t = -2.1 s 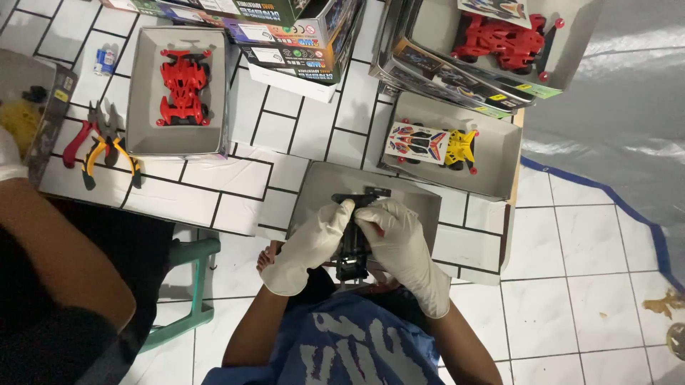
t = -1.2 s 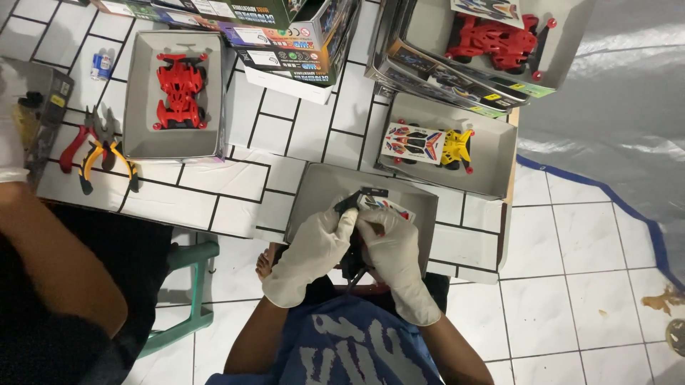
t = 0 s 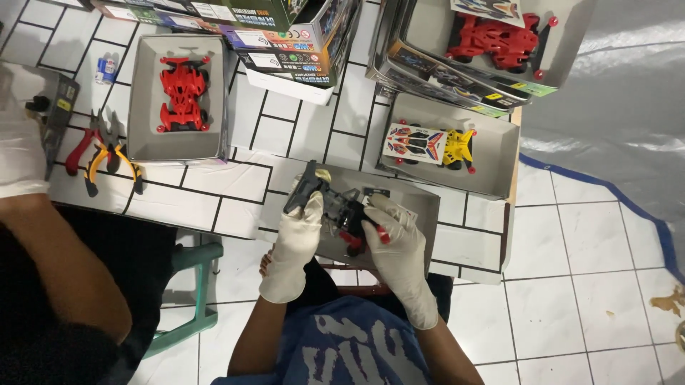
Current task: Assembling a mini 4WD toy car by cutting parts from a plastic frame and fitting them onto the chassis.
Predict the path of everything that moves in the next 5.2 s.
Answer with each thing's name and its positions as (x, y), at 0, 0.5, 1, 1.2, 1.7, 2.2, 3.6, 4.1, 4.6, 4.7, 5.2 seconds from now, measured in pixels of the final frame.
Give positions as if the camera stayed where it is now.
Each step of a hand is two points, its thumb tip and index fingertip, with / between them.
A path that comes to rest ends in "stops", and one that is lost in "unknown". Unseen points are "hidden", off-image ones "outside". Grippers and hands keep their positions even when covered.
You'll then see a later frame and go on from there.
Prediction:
black toy car chassis: (337, 210) (337, 217) (341, 221) (340, 224) (335, 229) (329, 221) (349, 232) (348, 229) (340, 219) (341, 217) (337, 224)
left hand: (305, 198)/(306, 183) (313, 196)/(312, 189) (296, 201)/(293, 197) (288, 203)/(285, 200) (281, 205)/(275, 203) (281, 206)/(274, 207) (325, 213)/(323, 215) (329, 209)/(341, 204) (321, 203)/(332, 187) (316, 198)/(323, 192) (319, 190)/(324, 186)
right hand: (367, 219)/(367, 210) (363, 232)/(360, 219) (365, 232)/(359, 221) (362, 237)/(356, 226) (369, 233)/(361, 222) (374, 237)/(366, 230) (355, 243)/(348, 241) (357, 248)/(353, 238) (356, 237)/(358, 222) (351, 236)/(353, 217) (362, 242)/(362, 237)

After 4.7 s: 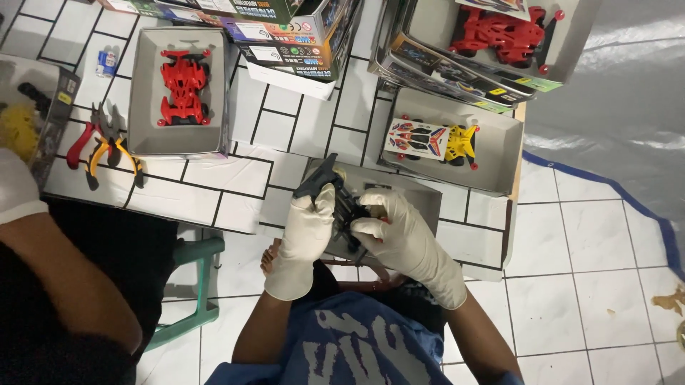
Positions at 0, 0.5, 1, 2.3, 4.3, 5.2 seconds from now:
black toy car chassis: (340, 209) (336, 215) (308, 198) (333, 207) (345, 226) (345, 226)
small silver motor: hidden hidden (355, 197) (355, 197) (375, 202) (378, 214)
loose red car body shell: hidden (373, 233) (373, 233) (390, 211) hidden (382, 204)
left hand: (316, 190)/(323, 183) (318, 181)/(323, 177) (280, 176)/(281, 169) (309, 184)/(307, 172) (377, 215)/(367, 204) (95, 172)/(55, 167)
right hand: (350, 227)/(352, 207) (361, 233)/(361, 228) (388, 237)/(386, 215) (390, 231)/(389, 214) (389, 219)/(397, 186) (373, 211)/(375, 200)

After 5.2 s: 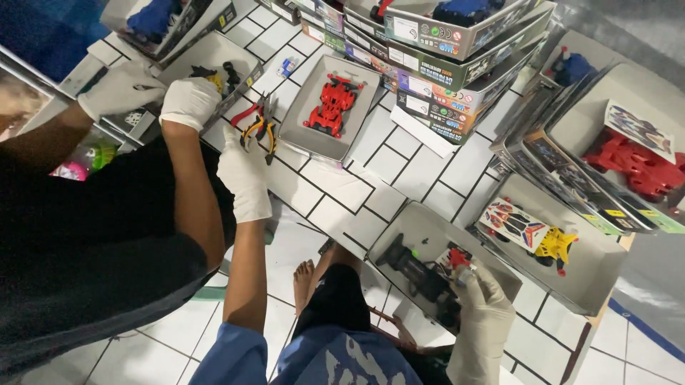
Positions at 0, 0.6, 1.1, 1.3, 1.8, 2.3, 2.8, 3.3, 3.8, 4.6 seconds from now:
yellow-handled pliers: (261, 125) (261, 120) (259, 110) (269, 107) (285, 104) (454, 260) (559, 312) (561, 315) (520, 303) (453, 278)
small silver motor: (462, 275) (459, 275) (458, 275) (459, 274) (457, 267) (456, 259) (454, 251) (450, 246) (441, 240) (430, 253)
left hand: (249, 143)/(226, 127) (243, 135)/(236, 132) (241, 123)/(233, 126) (241, 101)/(238, 105) (263, 132)/(270, 132) (415, 268)/(430, 272) (457, 273)/(464, 259) (459, 254)/(463, 239) (445, 242)/(453, 220) (425, 256)/(430, 246)
right hand: (465, 269)/(468, 261) (461, 273)/(464, 266) (460, 273)/(461, 264) (459, 273)/(460, 264) (441, 275)/(457, 258) (498, 321)/(466, 277) (537, 325)/(543, 323) (524, 321)/(515, 324) (490, 313)/(488, 308) (458, 320)/(456, 282)

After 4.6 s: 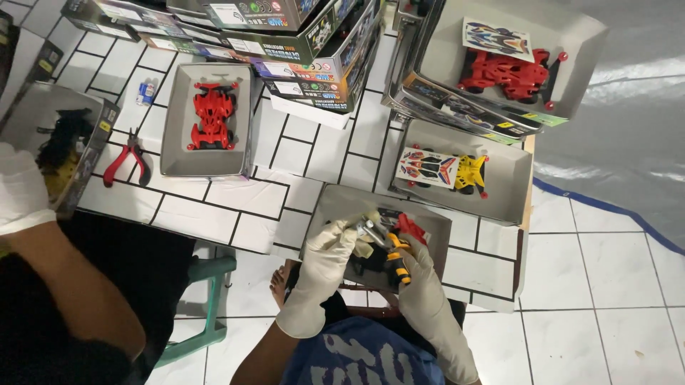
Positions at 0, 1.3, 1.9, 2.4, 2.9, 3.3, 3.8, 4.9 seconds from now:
yellow-handled pliers: (390, 242) (385, 266) (387, 259) (381, 256) (378, 257) (388, 261) (376, 264) (383, 266)
small silver motor: (360, 228) (355, 240) (350, 238) (347, 234) (345, 234) (354, 241) (341, 240) (345, 239)
left hand: (353, 234)/(355, 222) (353, 247)/(355, 253) (342, 229)/(348, 245) (352, 233)/(351, 249) (354, 240)/(353, 247) (345, 239)/(351, 250) (347, 243)/(350, 242) (348, 243)/(354, 239)
right hand: (407, 278)/(393, 245) (384, 291)/(387, 260) (391, 291)/(386, 249) (392, 289)/(385, 249) (385, 297)/(383, 251) (410, 294)/(388, 251) (393, 301)/(392, 258) (401, 291)/(384, 256)

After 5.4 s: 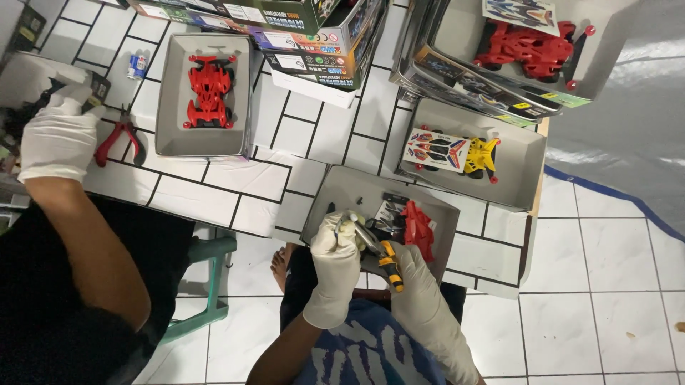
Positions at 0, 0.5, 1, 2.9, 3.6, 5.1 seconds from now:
yellow-handled pliers: (382, 252) (392, 254) (383, 257) (281, 192) (227, 198) (220, 195)
small silver motor: (345, 221) (355, 225) (351, 224) hidden (340, 193) (340, 193)
left hand: (343, 225)/(348, 221) (362, 227)/(367, 223) (359, 229)/(356, 220) (292, 190)/(300, 182) (234, 205)/(213, 186) unknown
right hand: (396, 289)/(389, 245) (404, 284)/(393, 239) (395, 290)/(389, 250) (286, 244)/(282, 208) (426, 221)/(432, 205) (452, 229)/(459, 214)

